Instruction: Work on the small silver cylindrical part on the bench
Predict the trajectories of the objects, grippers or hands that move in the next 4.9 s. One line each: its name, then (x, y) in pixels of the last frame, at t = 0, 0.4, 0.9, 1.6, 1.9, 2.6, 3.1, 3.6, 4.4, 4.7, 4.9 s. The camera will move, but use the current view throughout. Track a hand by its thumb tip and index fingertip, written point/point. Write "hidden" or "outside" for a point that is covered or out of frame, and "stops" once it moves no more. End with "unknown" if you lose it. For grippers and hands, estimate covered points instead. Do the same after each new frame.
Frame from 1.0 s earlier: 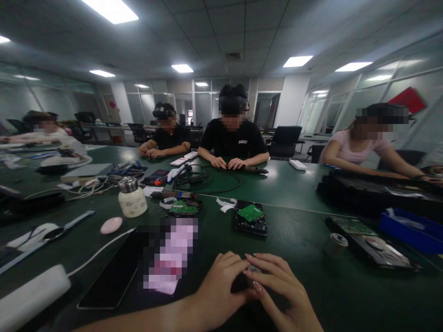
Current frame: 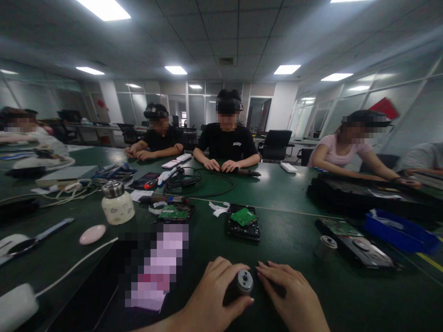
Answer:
small silver cylindrical motor: (244, 282) (249, 288) (248, 288) (248, 290) (250, 292) (243, 282) (246, 283) (247, 288) (245, 282) stops
left hand: (248, 302)/(251, 272) (250, 307)/(256, 281) (247, 304)/(256, 279) (246, 305)/(258, 279) (250, 308)/(258, 280) (245, 297)/(250, 268) (247, 298)/(252, 264) (247, 300)/(256, 266) (241, 303)/(251, 282) (240, 295)/(256, 279) (238, 290)/(251, 266)
right hand: (262, 277)/(256, 270) (258, 287)/(248, 282) (258, 287)/(250, 285) (255, 291)/(250, 291) (260, 291)/(255, 270) (259, 269)/(255, 257) (265, 273)/(260, 271) (259, 285)/(261, 287) (248, 291)/(243, 272) (245, 298)/(237, 275) (244, 297)/(238, 276)

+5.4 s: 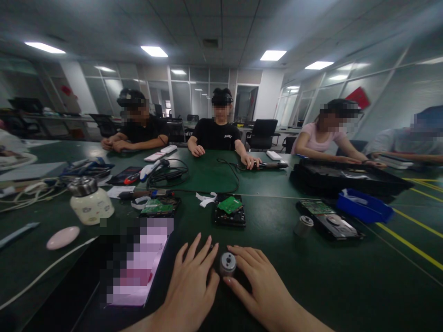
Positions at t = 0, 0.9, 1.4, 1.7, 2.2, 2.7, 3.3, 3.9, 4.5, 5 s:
left hand: (210, 269)/(220, 245) (217, 279)/(239, 261) (219, 283)/(241, 261) (210, 271)/(222, 237) (208, 275)/(221, 248) (214, 282)/(241, 257) (220, 281)/(241, 260) (220, 281)/(241, 259) (220, 286)/(242, 258) (221, 285)/(239, 262)

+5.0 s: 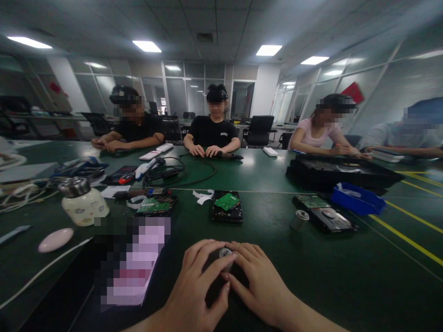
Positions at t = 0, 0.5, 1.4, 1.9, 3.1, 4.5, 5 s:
left hand: (218, 281)/(236, 258) (211, 278)/(224, 259) (214, 273)/(224, 260) (221, 276)/(230, 250) (203, 269)/(217, 245) (225, 268)/(235, 254) (219, 268)/(236, 251)

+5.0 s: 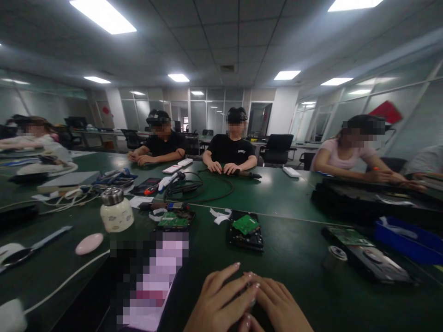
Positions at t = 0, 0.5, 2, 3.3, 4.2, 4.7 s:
small silver cylindrical motor: (250, 290) (246, 294) (244, 294) (245, 304) (247, 305) (243, 305)
left hand: (236, 306)/(256, 289) (233, 309)/(255, 293) (247, 295)/(243, 285) (230, 281)/(230, 285) (245, 292)/(239, 283) (224, 275)/(222, 278)
right hand: (247, 316)/(236, 284) (246, 318)/(238, 287) (244, 318)/(240, 294) (241, 327)/(240, 298) (243, 328)/(240, 303) (242, 327)/(240, 298)

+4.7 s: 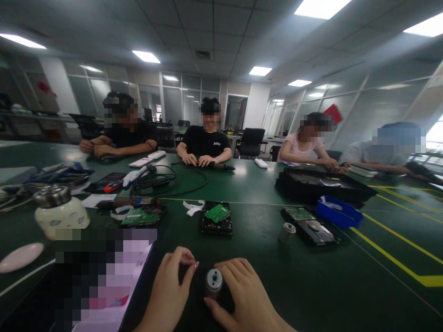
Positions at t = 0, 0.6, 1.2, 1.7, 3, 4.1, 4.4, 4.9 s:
left hand: (196, 260)/(194, 263) (211, 275)/(212, 271) (215, 276)/(212, 261) (213, 273)/(213, 266) (213, 274)/(212, 274) (213, 272)/(213, 267) (192, 260)/(194, 263) (206, 268)/(207, 270)

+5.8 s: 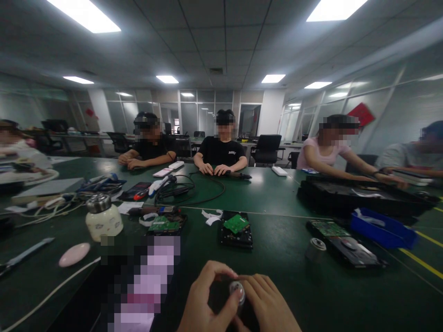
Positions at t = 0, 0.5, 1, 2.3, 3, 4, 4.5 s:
left hand: (233, 290)/(234, 277) (235, 289)/(236, 270) (210, 271)/(212, 267) (231, 289)/(230, 287) (233, 289)/(236, 285) (211, 273)/(215, 265) (228, 286)/(229, 284)
right hand: (238, 314)/(230, 291) (238, 314)/(230, 290) (235, 317)/(231, 287) (236, 318)/(230, 293) (236, 319)/(230, 291) (234, 317)/(230, 288) (233, 322)/(229, 292)

